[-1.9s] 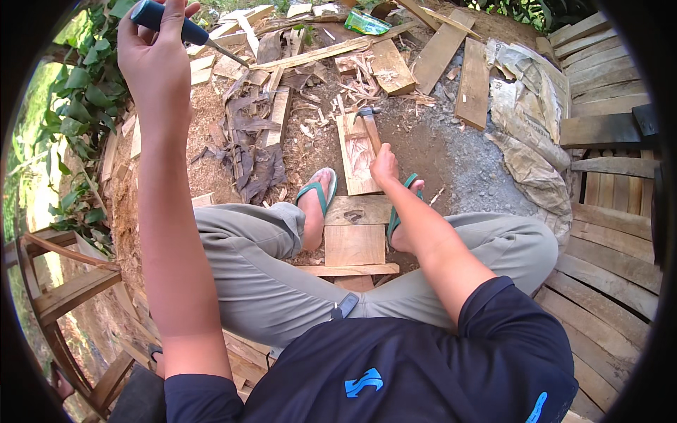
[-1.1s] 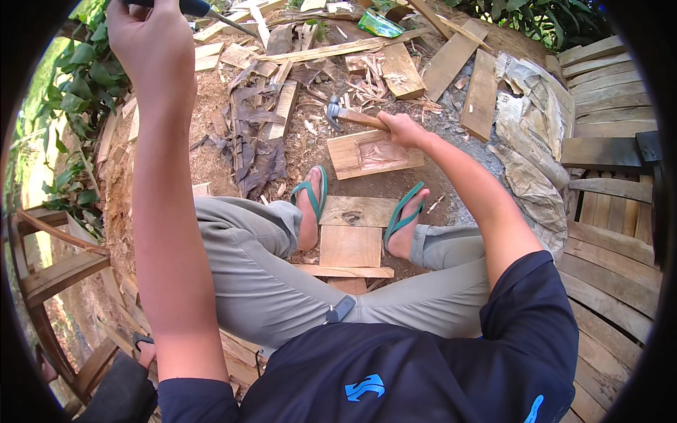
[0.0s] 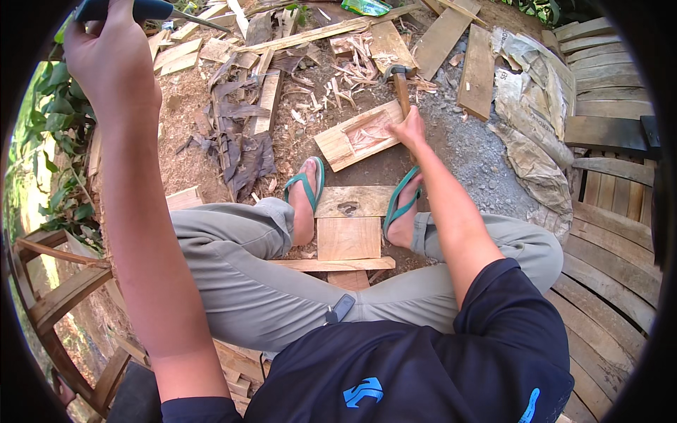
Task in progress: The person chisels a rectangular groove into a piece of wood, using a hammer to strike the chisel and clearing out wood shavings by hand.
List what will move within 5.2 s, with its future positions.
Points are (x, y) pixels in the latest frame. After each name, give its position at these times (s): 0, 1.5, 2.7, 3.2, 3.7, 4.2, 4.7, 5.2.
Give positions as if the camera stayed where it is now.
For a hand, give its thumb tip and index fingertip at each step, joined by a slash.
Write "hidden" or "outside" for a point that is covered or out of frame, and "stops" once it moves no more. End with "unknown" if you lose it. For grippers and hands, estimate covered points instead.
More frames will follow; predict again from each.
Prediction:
blue-handled chisel: (167, 12) outside hidden hidden outside (362, 77) (364, 87) (353, 85)
wooden-handled claw hammer: (403, 99) (440, 51) (572, 151) (558, 165) (499, 88) (448, 74) (438, 102) (441, 99)
right hand: (386, 124)/(407, 111) (450, 72)/(449, 57) (577, 180)/(581, 157) (558, 193)/(570, 172) (507, 113)/(510, 94) (452, 88)/(456, 78) (432, 111)/(442, 108) (432, 108)/(443, 108)

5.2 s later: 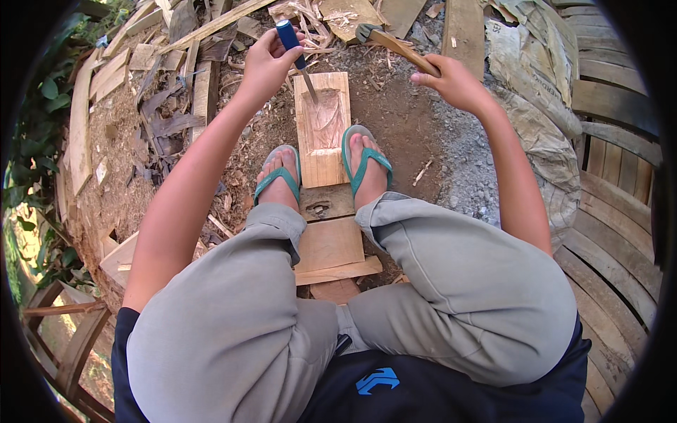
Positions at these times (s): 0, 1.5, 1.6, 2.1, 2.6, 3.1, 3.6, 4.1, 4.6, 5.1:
blue-handled chisel: (300, 62) (329, 51) (331, 50) (337, 48) (334, 49) (349, 57) (350, 68) (328, 56) (332, 55) (336, 59)
wooden-handled claw hammer: (424, 65) (379, 22) (390, 6) (391, 6) (395, 17) (401, 29) (411, 54) (420, 48) (430, 32) (420, 35)
left hand: (309, 45)/(295, 30) (337, 36)/(331, 22) (338, 36)/(332, 25) (342, 37)/(334, 35) (340, 37)/(329, 36) (366, 50)/(352, 27) (372, 63)/(361, 40) (335, 43)/(329, 26) (341, 40)/(336, 34) (351, 50)/(341, 36)
right hand: (412, 78)/(427, 75) (383, 13)/outside (387, 10)/outside (387, 9)/outside (398, 20)/(392, 1) (406, 33)/(402, 15) (419, 51)/(419, 31) (423, 54)/(418, 39) (430, 40)/(425, 23) (419, 47)/(414, 24)

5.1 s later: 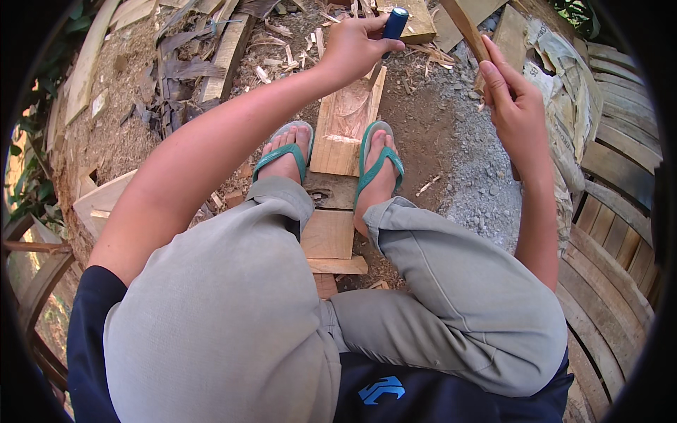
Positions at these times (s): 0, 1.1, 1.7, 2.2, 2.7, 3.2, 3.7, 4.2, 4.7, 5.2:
wooden-handled claw hammer: (482, 57) (492, 57) (460, 54) (450, 17) (462, 34) (455, 35) (446, 37) (445, 22) (442, 25) (449, 19)
left hand: (401, 46)/(395, 29) (408, 54)/(405, 33) (407, 45)/(401, 30) (392, 37)/(383, 26) (389, 30)/(384, 26) (387, 32)/(381, 26) (391, 36)/(382, 26) (394, 36)/(386, 24) (391, 38)/(384, 28) (388, 43)/(381, 35)
right hand: (480, 68)/(478, 44) (479, 81)/(482, 56) (468, 54)/(469, 31) (449, 27)/(445, 7) (463, 34)/(454, 15) (461, 41)/(453, 22) (455, 38)/(450, 21) (455, 20)/(453, 4) stops

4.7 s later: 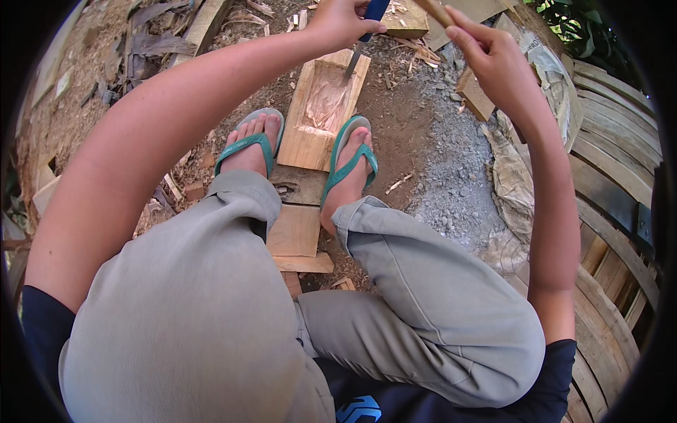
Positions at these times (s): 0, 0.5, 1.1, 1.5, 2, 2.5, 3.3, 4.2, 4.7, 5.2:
blue-handled chisel: (365, 37) (368, 38) (369, 39) (370, 40) (369, 41) (366, 43) (369, 42) (360, 42) (360, 42) (352, 40)
wooden-handled claw hammer: (449, 24) (457, 20) (456, 28) (452, 24) (449, 30) (446, 32) (455, 21) (436, 15) hidden hidden
left hand: (383, 29)/(377, 17) (380, 33)/(372, 25) (384, 33)/(374, 28) (384, 35)/(374, 29) (382, 35)/(372, 32) (380, 37)/(368, 30) (383, 38)/(368, 28) (372, 39)/(356, 32) stops
right hand: (462, 25)/(462, 10) (461, 23)/(461, 4) (458, 29)/(457, 12) (459, 24)/(457, 10) (455, 24)/(453, 9) (451, 28)/(446, 14) (449, 24)/(447, 10) (441, 21)/(436, 15) (424, 8)/(435, 27) outside/(424, 5)

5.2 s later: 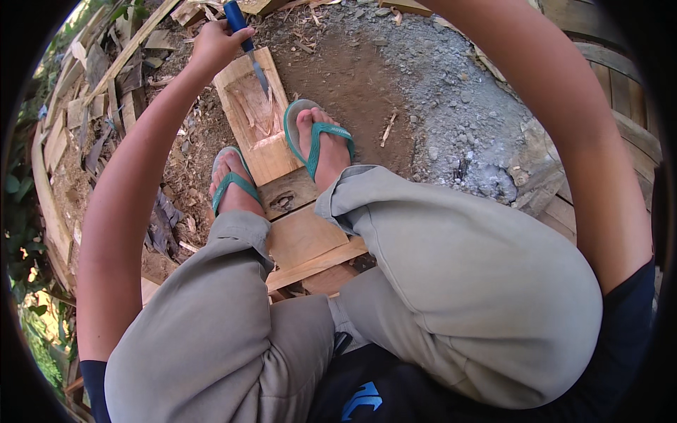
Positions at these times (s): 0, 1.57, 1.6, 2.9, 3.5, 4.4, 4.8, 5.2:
blue-handled chisel: (246, 44) (241, 49) (243, 48) (264, 38) (263, 42) (270, 46) stops
left hand: (254, 30)/(242, 33) (234, 39)/(223, 32) (236, 37)/(227, 30) (264, 30)/(255, 24) (263, 34)/(253, 28) (269, 36)/(258, 29) (269, 39)/(258, 36) (270, 42)/(257, 37)

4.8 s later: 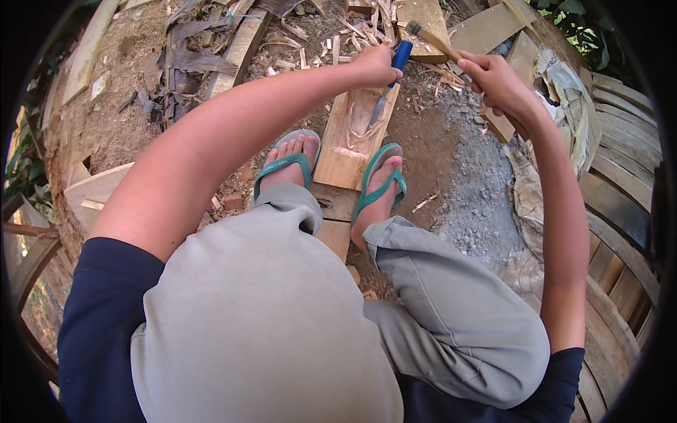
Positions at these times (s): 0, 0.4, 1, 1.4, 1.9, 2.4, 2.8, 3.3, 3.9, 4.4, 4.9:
blue-handled chisel: (391, 81) (390, 81) (387, 85) (371, 92) (353, 74) (324, 25) (337, 31) (322, 20) (336, 25) (329, 21) (317, 11)
wooden-handled claw hammer: (460, 62) (469, 47) (465, 57) (450, 71) (489, 102) (436, 142) (437, 141) (437, 141) (437, 141) (437, 141) hidden
thin wood shaving: hidden hidden hidden hidden hidden (365, 119) (369, 111) (383, 101) hidden hidden hidden
left hand: (400, 76)/(391, 65) (399, 79)/(389, 65) (393, 78)/(385, 67) (383, 82)/(377, 72) (356, 61)/(355, 49) (322, 13)/outside (332, 17)/(327, 4) (317, 7)/outside (328, 12)/outside (320, 7)/outside outside
right hand: (464, 58)/(461, 48) (463, 58)/(457, 48) (456, 59)/(451, 49) (438, 66)/(450, 82) (468, 90)/(464, 78) (418, 142)/(426, 121) (379, 128)/(379, 123) (409, 93)/(405, 86) (360, 138)/(361, 124) (358, 129)/(359, 120) (393, 104)/(392, 93)

